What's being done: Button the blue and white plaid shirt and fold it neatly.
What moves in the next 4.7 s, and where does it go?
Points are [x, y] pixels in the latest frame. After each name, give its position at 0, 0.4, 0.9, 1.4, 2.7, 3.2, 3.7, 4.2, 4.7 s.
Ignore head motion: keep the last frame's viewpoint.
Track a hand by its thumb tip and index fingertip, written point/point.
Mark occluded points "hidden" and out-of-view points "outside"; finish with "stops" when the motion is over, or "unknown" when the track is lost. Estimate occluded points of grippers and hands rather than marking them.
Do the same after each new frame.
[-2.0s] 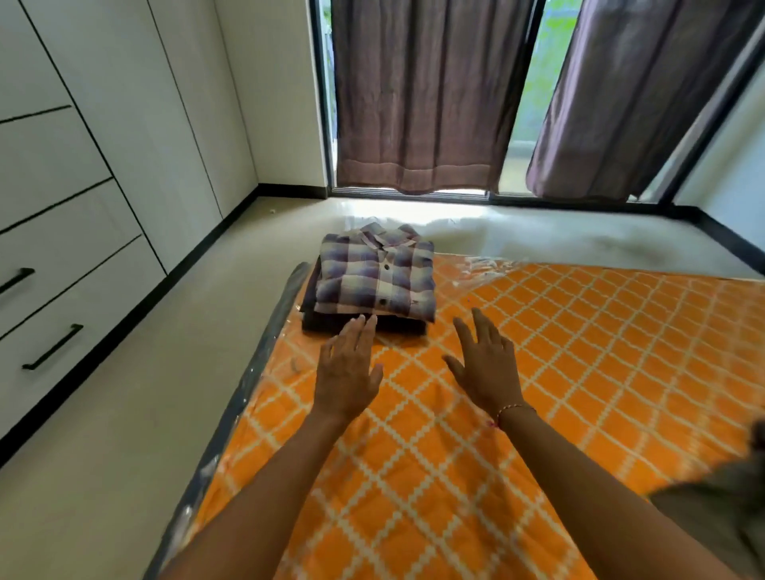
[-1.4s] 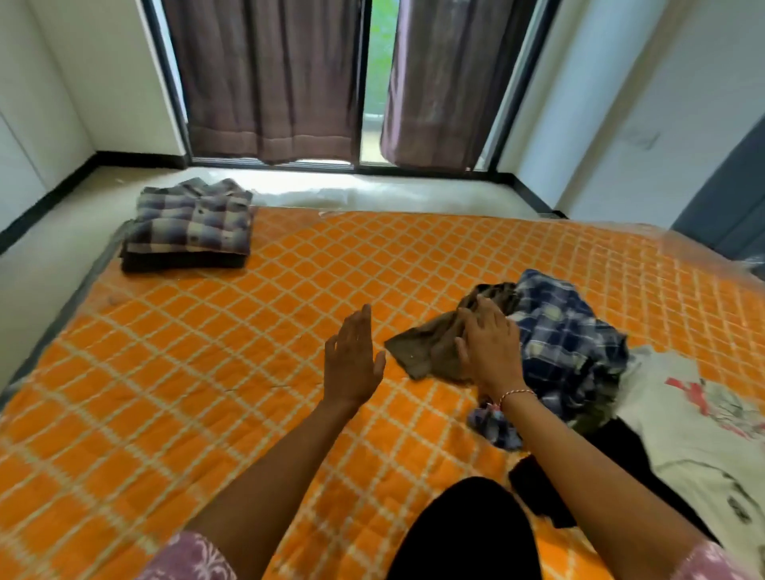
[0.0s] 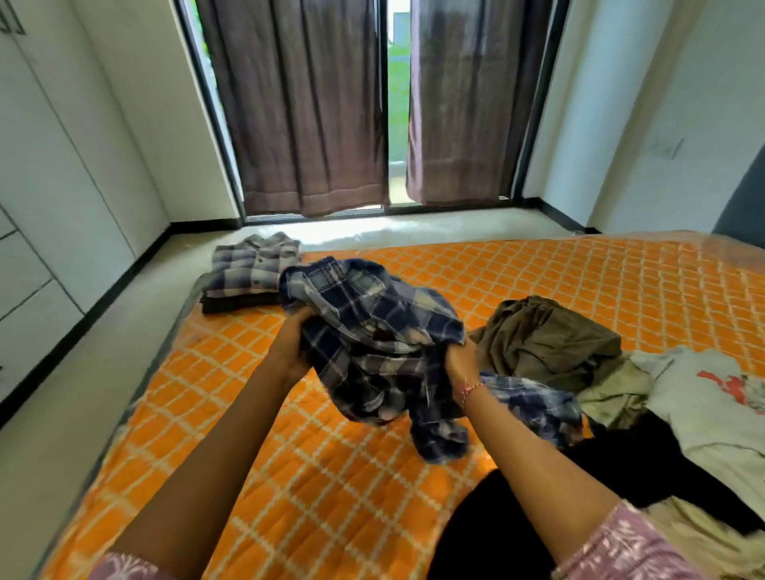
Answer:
blue and white plaid shirt: [380, 347] [215, 391] [159, 401] [200, 446] [140, 418] [181, 339] [205, 409] [275, 420] [273, 489]
left hand: [322, 310]/[337, 304] [196, 312]/[217, 310] [118, 328]/[138, 343] [174, 323]/[176, 342] outside/[26, 234] [28, 155]/[58, 160] [120, 251]/[125, 258] [287, 443]/[266, 415] [272, 536]/[254, 491]
right hand: [448, 344]/[436, 341] [245, 325]/[228, 327] [161, 272]/[192, 269] [243, 317]/[241, 317] [251, 227]/[241, 237] [184, 35]/[213, 42] [243, 230]/[236, 235] [277, 427]/[311, 389] [297, 514]/[309, 480]

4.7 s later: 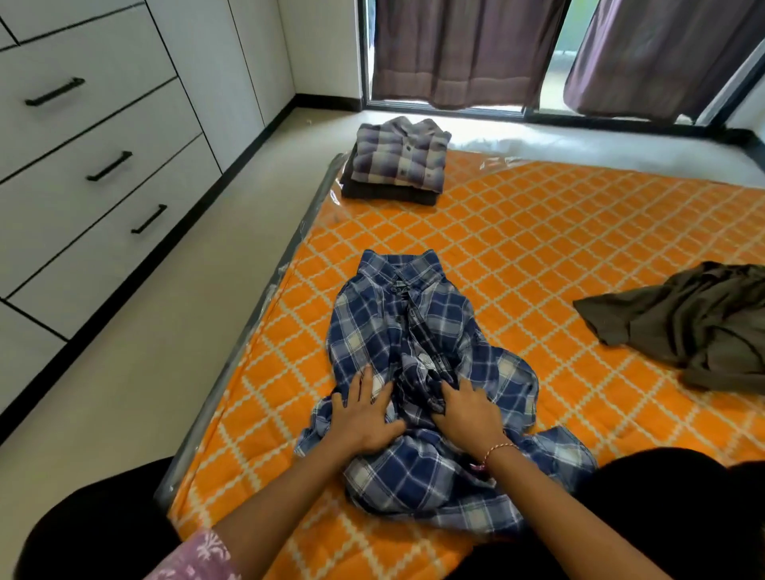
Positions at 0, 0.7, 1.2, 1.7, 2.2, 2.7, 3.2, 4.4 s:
blue and white plaid shirt: [418, 389] [410, 446] [411, 453] [411, 463] [410, 458] stops
left hand: [406, 425]/[388, 380] [378, 371]/[386, 372] [382, 368]/[388, 371] [386, 363]/[393, 369] [391, 356]/[396, 355] [398, 345]/[402, 344] [408, 360]/[395, 343] [398, 376]/[395, 385]
right hand: [430, 415]/[440, 388] [400, 368]/[402, 373] [413, 368]/[416, 379] [402, 368]/[399, 369] [409, 357]/[404, 363] [410, 348]/[407, 353] [415, 320]/[417, 324] [440, 374]/[453, 386]

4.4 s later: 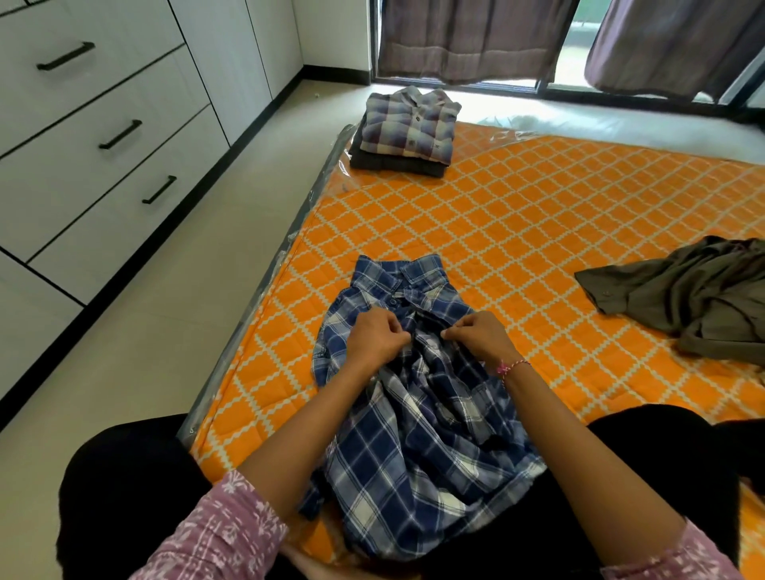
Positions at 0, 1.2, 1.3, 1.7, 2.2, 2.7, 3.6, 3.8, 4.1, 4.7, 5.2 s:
left hand: [402, 334]/[400, 342] [417, 321]/[419, 325] [417, 322]/[421, 325] [426, 309]/[424, 326] [422, 305]/[423, 315] [428, 332]/[427, 340] [446, 339]/[444, 352] [419, 339]/[423, 341] [408, 348]/[414, 345] [436, 363]/[429, 359] [434, 342]/[433, 353]
right hand: [443, 333]/[454, 344] [429, 323]/[428, 331] [429, 323]/[429, 332] [429, 318]/[434, 330] [435, 301]/[435, 305] [446, 294]/[451, 303] [465, 341]/[478, 344] [465, 339]/[479, 345] [445, 351]/[449, 349] [440, 354]/[445, 351] [450, 353]/[457, 344]

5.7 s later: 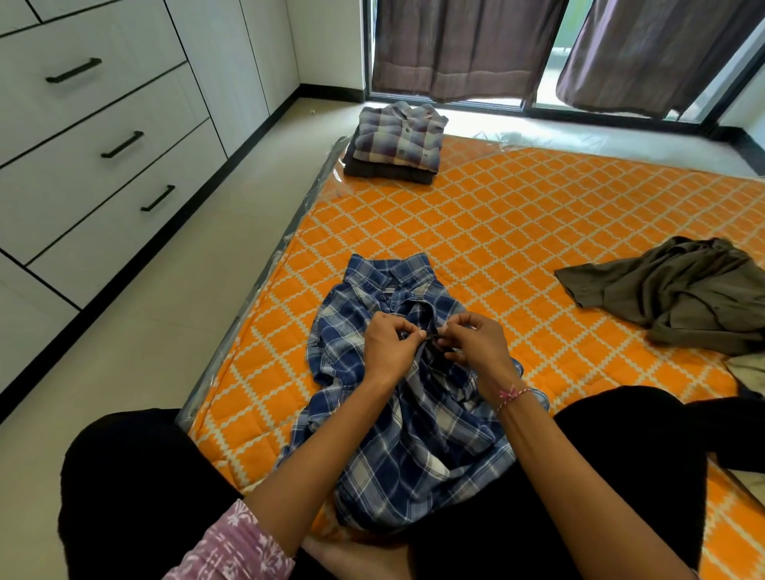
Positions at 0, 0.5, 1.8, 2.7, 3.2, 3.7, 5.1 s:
blue and white plaid shirt: [409, 397] [408, 397] [409, 384] [396, 376] [393, 355] [383, 352] [381, 372]
left hand: [422, 328]/[418, 334] [417, 324]/[427, 330] [384, 315]/[405, 303] [352, 304]/[364, 310] [360, 289]/[342, 268] [352, 328]/[344, 342] [369, 346]/[358, 353]
right hand: [441, 328]/[446, 327] [426, 327]/[440, 320] [425, 260]/[441, 255] [413, 317]/[426, 330] [411, 290]/[428, 301] [427, 284]/[429, 287] [402, 348]/[410, 350]

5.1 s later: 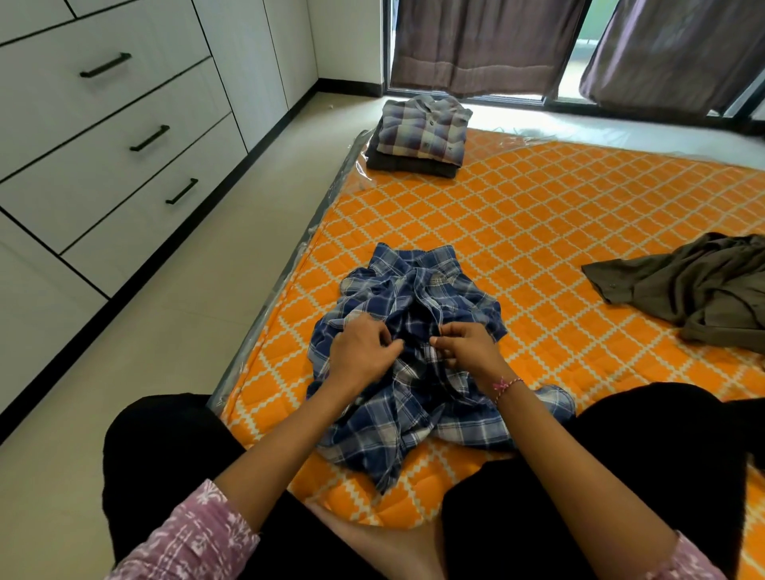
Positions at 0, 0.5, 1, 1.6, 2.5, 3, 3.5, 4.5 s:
left hand: [397, 337]/[385, 343] [397, 336]/[391, 341] [415, 336]/[413, 341] [421, 333]/[418, 338] [413, 278]/[409, 301] [389, 326]/[385, 333] [400, 332]/[395, 335] [411, 330]/[415, 338]
right hand: [430, 340]/[439, 341] [426, 347]/[436, 354] [426, 339]/[426, 345] [431, 336]/[429, 342] [422, 278]/[420, 281] [410, 310]/[415, 309] [436, 333]/[434, 340] [418, 334]/[418, 344]

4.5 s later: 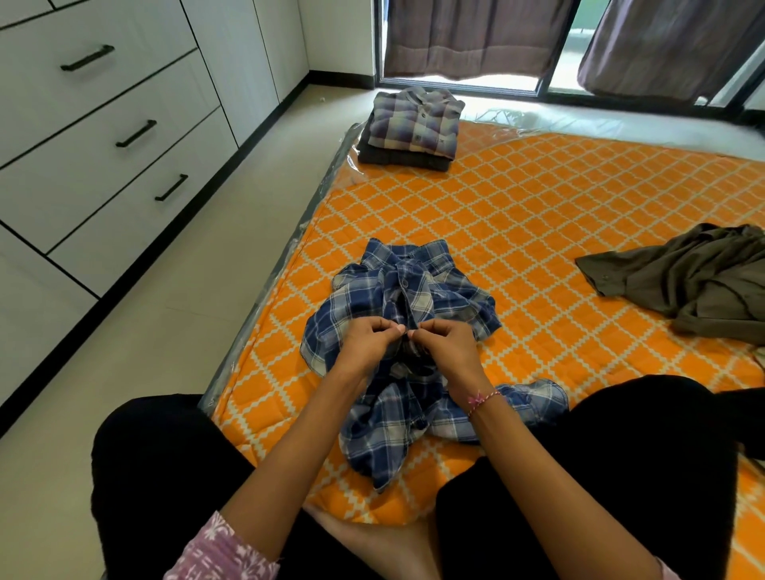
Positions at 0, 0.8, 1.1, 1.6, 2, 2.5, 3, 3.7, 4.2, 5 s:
blue and white plaid shirt: [404, 362] [401, 360] [400, 358] [397, 360] [394, 354] [402, 354] [400, 351] [401, 360] [401, 358] [405, 346]
left hand: [403, 326]/[408, 334] [398, 287]/[403, 295] [393, 279]/[398, 296] [383, 271]/[380, 274] [362, 271]/[362, 271] [371, 322]/[377, 328] [383, 322]/[388, 332] [414, 286]/[417, 298] [413, 292]/[421, 301] [390, 347]/[398, 349]
right hand: [410, 330]/[410, 340] [406, 297]/[407, 300] [408, 286]/[405, 292] [401, 279]/[406, 278] [396, 314]/[399, 305] [411, 322]/[411, 329] [419, 328]/[421, 338] [437, 289]/[432, 299] [415, 276]/[418, 288] [457, 266]/[455, 276]

